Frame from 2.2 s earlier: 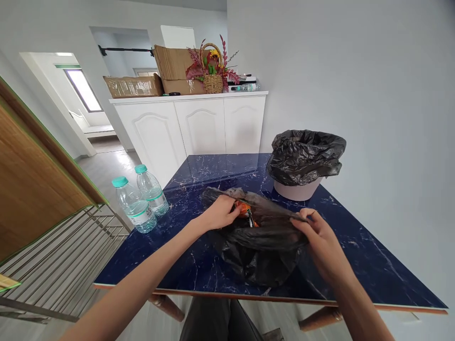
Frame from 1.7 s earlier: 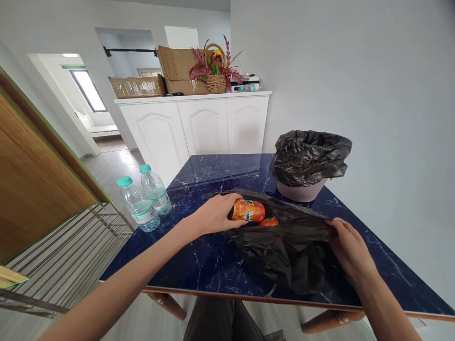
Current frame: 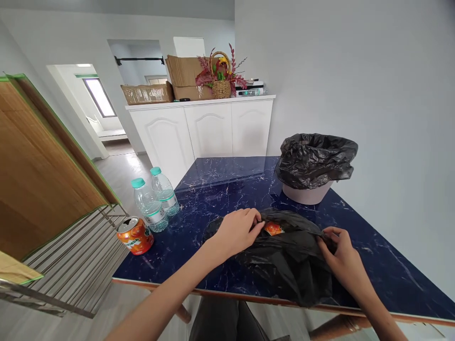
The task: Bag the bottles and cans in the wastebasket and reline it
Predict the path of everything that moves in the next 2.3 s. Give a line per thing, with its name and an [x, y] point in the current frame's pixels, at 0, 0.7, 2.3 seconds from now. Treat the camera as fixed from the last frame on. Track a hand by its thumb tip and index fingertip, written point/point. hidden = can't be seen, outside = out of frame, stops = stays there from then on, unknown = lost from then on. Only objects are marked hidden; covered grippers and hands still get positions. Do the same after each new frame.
black plastic bag: [281, 254] [281, 256] [262, 257]
orange soda can: [273, 229] [257, 230] [115, 259]
left hand: [264, 225]/[260, 225] [265, 240]/[252, 209] [113, 262]/[61, 233]
right hand: [316, 238]/[324, 234] [315, 239]/[322, 235] [291, 269]/[295, 228]

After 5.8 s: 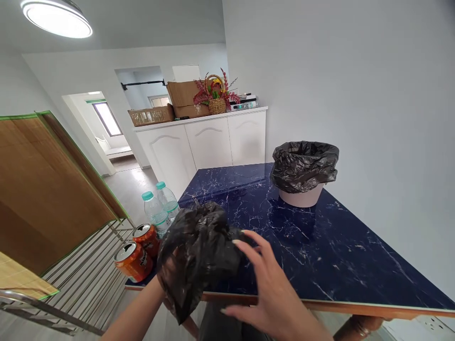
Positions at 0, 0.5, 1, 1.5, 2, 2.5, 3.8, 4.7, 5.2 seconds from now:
black plastic bag: hidden [245, 243] [248, 281] [234, 213] [239, 225] [241, 237] [244, 264] [241, 260] [243, 260]
right hand: [236, 289]/[239, 240] [302, 264]/[293, 241] unknown

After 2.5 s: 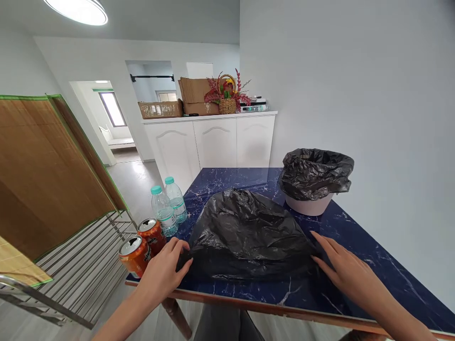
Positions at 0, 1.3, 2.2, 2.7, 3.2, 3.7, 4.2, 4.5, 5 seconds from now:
black plastic bag: [249, 239] [254, 267] [248, 262] [253, 262] [262, 254] [248, 237] [239, 232] [240, 240] [231, 253]
left hand: [190, 256]/[190, 248] [212, 291]/[224, 264] [221, 235]/[223, 223] [202, 283]/[212, 246] [212, 232]/[211, 231] [213, 224]/[213, 219] [224, 251]/[227, 231] [211, 308]/[218, 252] [174, 276]/[181, 270]
right hand: [315, 255]/[309, 234] [323, 275]/[305, 253] [248, 324]/[237, 290] [285, 281]/[273, 286] [307, 266]/[310, 233] [257, 225]/[261, 213] [247, 230]/[249, 216] [228, 282]/[224, 240] [205, 285]/[197, 275]

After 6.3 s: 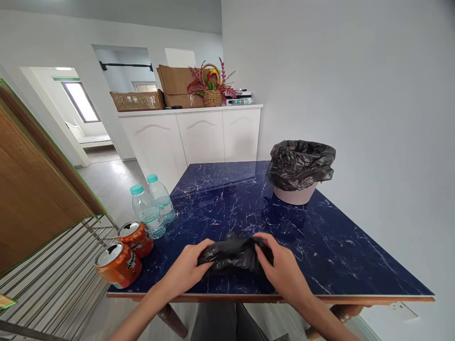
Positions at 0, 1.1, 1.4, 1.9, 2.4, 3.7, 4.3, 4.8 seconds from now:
black plastic bag: [235, 256] [229, 253] [228, 253] [226, 253] [224, 257] [339, 236] stops
left hand: [213, 258]/[217, 258] [223, 256]/[224, 233] [222, 257]/[223, 234] [221, 261]/[222, 238] [199, 252]/[203, 239] [205, 262]/[207, 249] [206, 261]/[203, 243] [206, 261]/[203, 243]
right hand: [256, 249]/[251, 245] [225, 264]/[218, 242] [224, 266]/[218, 243] [224, 265]/[218, 245] [243, 255]/[246, 248] [281, 248]/[276, 247] [279, 253]/[274, 251] [280, 253]/[275, 250]

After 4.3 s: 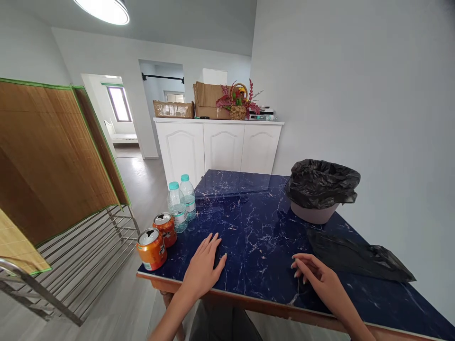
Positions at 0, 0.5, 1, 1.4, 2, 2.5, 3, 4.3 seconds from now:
wastebasket with black liner: [319, 190] [319, 190] [319, 190] [319, 190] [319, 190] [319, 190] [319, 190] [259, 220]
right hand: [298, 261]/[291, 259] [300, 260]/[292, 258] [301, 260]/[293, 258] [301, 260]/[293, 258] [300, 261]/[292, 258] [300, 261]/[293, 259] [319, 205]/[315, 196] [281, 212]/[277, 207]

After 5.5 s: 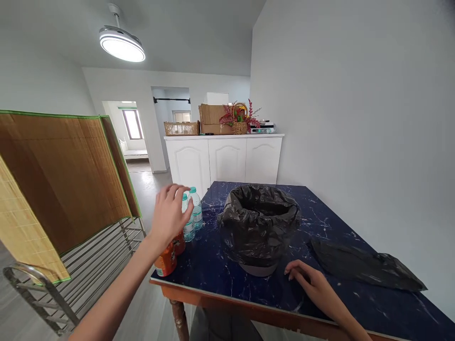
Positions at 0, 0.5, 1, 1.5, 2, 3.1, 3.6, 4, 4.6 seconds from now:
clear bottle with teal cap: [196, 209] [197, 209] [236, 172] [250, 199] [252, 208] [249, 209] hidden hidden hidden
clear bottle with teal cap: [187, 222] [187, 222] [187, 222] [187, 222] [187, 222] [220, 167] [268, 203] hidden hidden
left hand: [191, 200]/[190, 192] [206, 191]/[200, 188] [223, 152]/[217, 140] [253, 195]/[253, 187] [256, 200]/[255, 201] [206, 160]/[207, 152] [277, 194]/[282, 196] [226, 184]/[226, 185] [187, 233]/[188, 218]

